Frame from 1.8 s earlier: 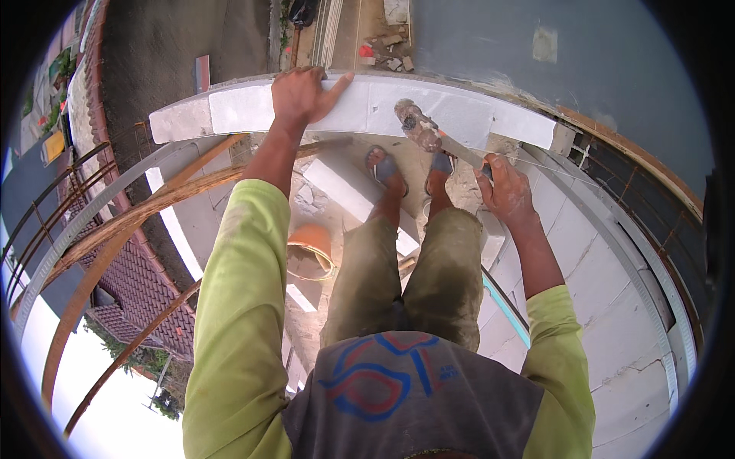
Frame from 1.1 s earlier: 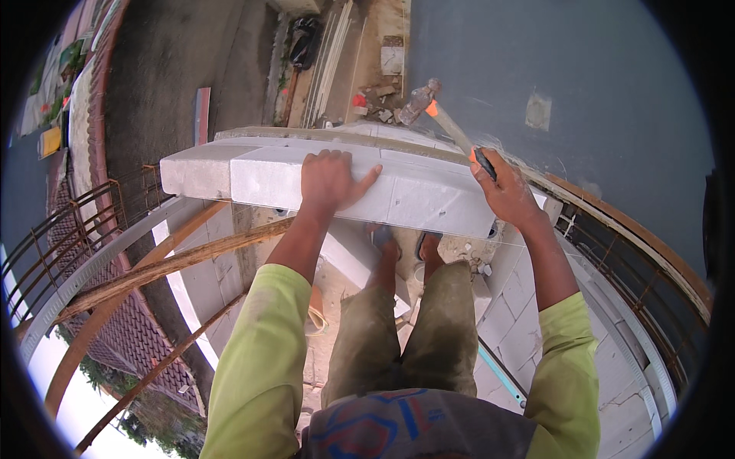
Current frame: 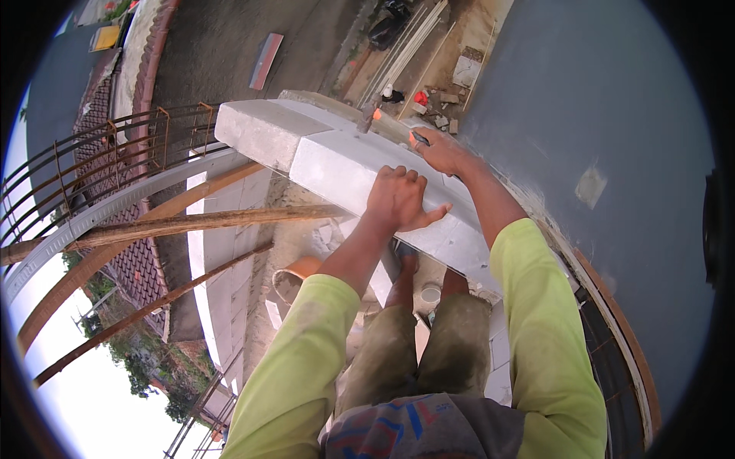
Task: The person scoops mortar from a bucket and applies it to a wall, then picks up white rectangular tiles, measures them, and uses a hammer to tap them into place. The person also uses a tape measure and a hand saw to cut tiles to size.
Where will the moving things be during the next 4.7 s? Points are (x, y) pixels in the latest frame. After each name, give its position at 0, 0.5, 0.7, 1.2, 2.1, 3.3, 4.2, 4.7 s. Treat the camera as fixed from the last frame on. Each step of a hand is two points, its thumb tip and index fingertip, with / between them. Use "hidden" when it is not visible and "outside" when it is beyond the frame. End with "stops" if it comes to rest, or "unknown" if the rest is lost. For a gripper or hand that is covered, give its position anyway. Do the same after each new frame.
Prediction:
hammer with orange and black handle: (399, 131) (362, 171) (413, 205) (501, 281) (491, 305) (498, 296) (402, 183) (406, 169)
left hand: (444, 208)/(414, 194) (443, 201)/(436, 175) (448, 205)/(426, 185) (466, 211)/(437, 198) (467, 217)/(446, 202) (472, 219)/(446, 204) (486, 222)/(479, 186) (492, 227)/(469, 202)
right hand: (415, 143)/(416, 130) (420, 180)/(383, 163) (462, 222)/(440, 196) (504, 299)/(513, 292) (489, 319)/(498, 315) (499, 305)/(511, 299) (412, 193)/(431, 180) (416, 181)/(434, 171)

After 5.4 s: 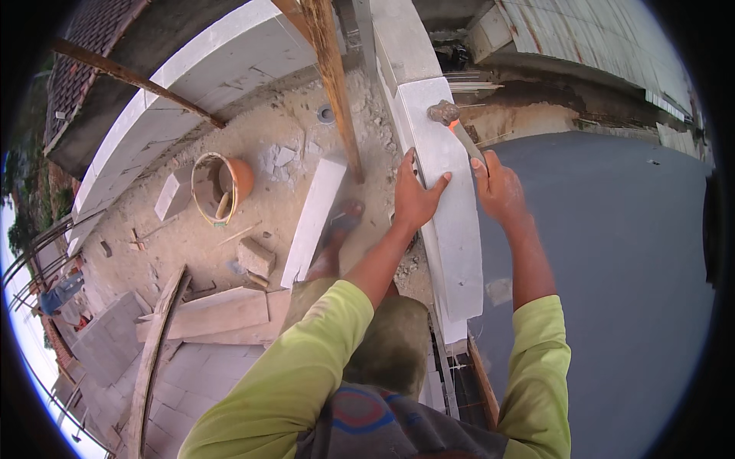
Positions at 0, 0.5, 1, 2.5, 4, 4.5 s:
hammer with orange and black handle: (467, 142) (468, 149) (459, 90) (474, 82) (462, 66) (469, 156)
left hand: (448, 176)/(407, 150) (447, 174)/(410, 148) (439, 103)/(394, 82) (425, 64)/(390, 57) (432, 113)/(399, 98) (447, 154)/(424, 126)
right hand: (475, 161)/(483, 161) (475, 164)/(483, 167) (469, 105)/(478, 107) (471, 63)/(463, 74) (469, 91)/(472, 55) (475, 186)/(482, 152)

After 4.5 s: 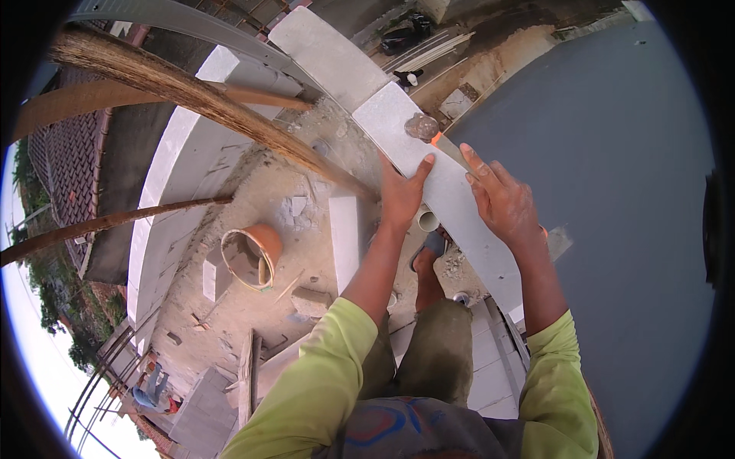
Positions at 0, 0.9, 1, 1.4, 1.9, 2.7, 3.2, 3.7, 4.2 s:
hammer with orange and black handle: (455, 155) (479, 345) (463, 351) (454, 314) (456, 320) (525, 241) (520, 231) (484, 387) (475, 308)
left hand: (434, 159)/(400, 137) (449, 225)/(419, 204) (461, 240)/(442, 212) (510, 246)/(494, 226) (509, 244)/(493, 225) (503, 253)/(490, 234) (508, 254)/(491, 236) (506, 251)/(491, 232) (505, 247)/(490, 227)
right hand: (475, 183)/(465, 146) (474, 353)/(485, 344) (461, 360)/(470, 351) (452, 317)/(456, 306) (454, 330)/(458, 321) (530, 250)/(527, 235) (526, 241)/(523, 226) (490, 388)/(488, 373) (484, 308)/(484, 300)

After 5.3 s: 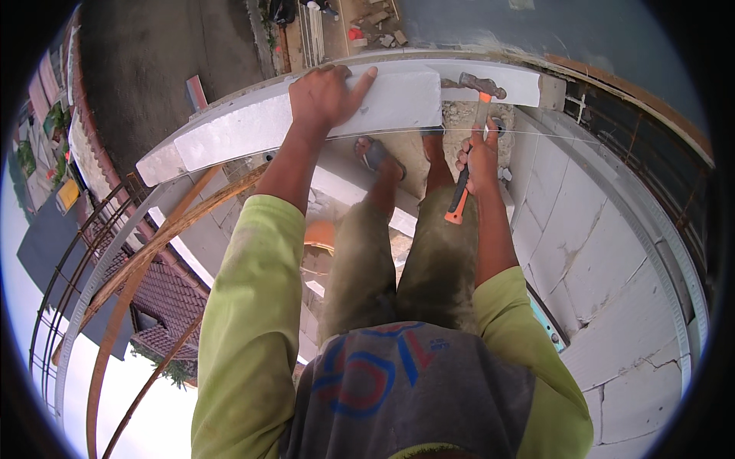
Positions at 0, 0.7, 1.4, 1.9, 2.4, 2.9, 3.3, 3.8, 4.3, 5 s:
hammer with orange and black handle: (477, 135) (512, 185) (469, 194) (469, 161) (434, 186) (364, 146) (356, 149) (302, 143) (232, 70) (239, 83)
left hand: (372, 75)/(342, 82) (374, 72)/(345, 77) (355, 110)/(325, 75) (363, 228)/(345, 224) (424, 265)/(422, 259) (425, 275)/(422, 269) (367, 244)/(369, 242) (217, 152)/(226, 154) (217, 138)/(213, 137) (229, 144)/(227, 139)
right hand: (469, 125)/(473, 116) (507, 183)/(512, 167) (477, 212)/(473, 180) (476, 187)/(482, 165) (425, 196)/(430, 188) (367, 157)/(373, 159) (385, 172)/(389, 158) (336, 167)/(327, 143) (258, 74)/(232, 59) (264, 83)/(241, 73)

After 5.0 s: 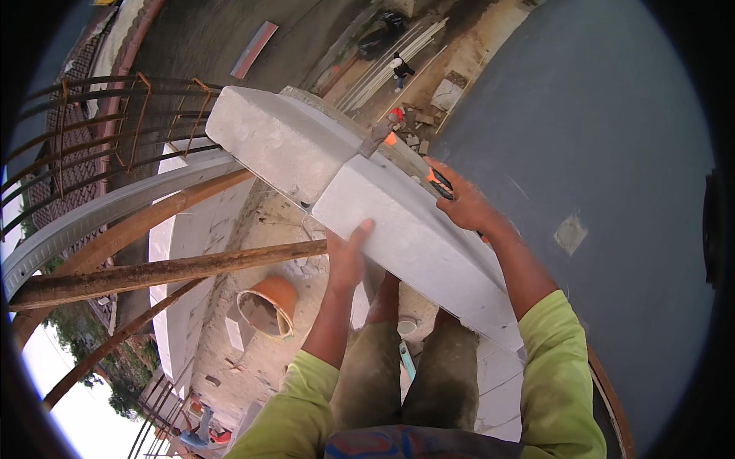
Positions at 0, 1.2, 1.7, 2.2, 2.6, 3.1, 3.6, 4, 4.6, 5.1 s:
hammer with orange and black handle: (418, 165) (427, 152) (430, 155) (441, 149) (350, 203) (347, 191) (348, 171) (361, 139) (344, 279) (313, 239)
left hand: (367, 223)/(350, 198) (379, 218)/(352, 189) (383, 215)/(344, 185) (377, 218)/(331, 195) (368, 300)/(345, 278) (362, 327)/(353, 318) (382, 343)/(378, 335) (396, 368)/(399, 361) (401, 361)/(404, 354) (407, 365)/(407, 355)
right hand: (441, 200)/(429, 159) (443, 192)/(430, 148) (445, 195)/(432, 151) (453, 206)/(445, 151) (382, 253)/(366, 196) (377, 241)/(361, 196) (377, 233)/(368, 191) (384, 206)/(389, 170) (343, 304)/(345, 291) (354, 310)/(351, 297)

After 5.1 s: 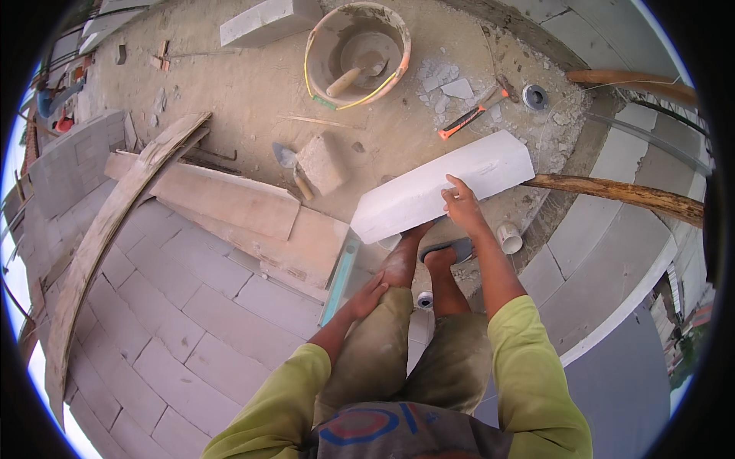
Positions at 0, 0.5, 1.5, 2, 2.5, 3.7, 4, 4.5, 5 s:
teal and pink tape measure: hidden hidden hidden hidden hidden (372, 413) (417, 403) (454, 355) (456, 344)
left hand: (387, 285)/(382, 270) (430, 297)/(424, 285) (428, 183)/(433, 133) (445, 325)/(452, 306) (457, 359)/(444, 336) (415, 404)/(425, 380) (417, 420)/(447, 418) (449, 369)/(472, 351) (450, 352)/(468, 342)
right hand: (442, 192)/(447, 176) (460, 351)/(471, 338) (373, 397)/(371, 391) (337, 405)/(345, 394) (403, 374)/(420, 368) (369, 414)/(373, 412) (418, 408)/(420, 400) (452, 355)/(454, 341) (451, 348)/(455, 340)

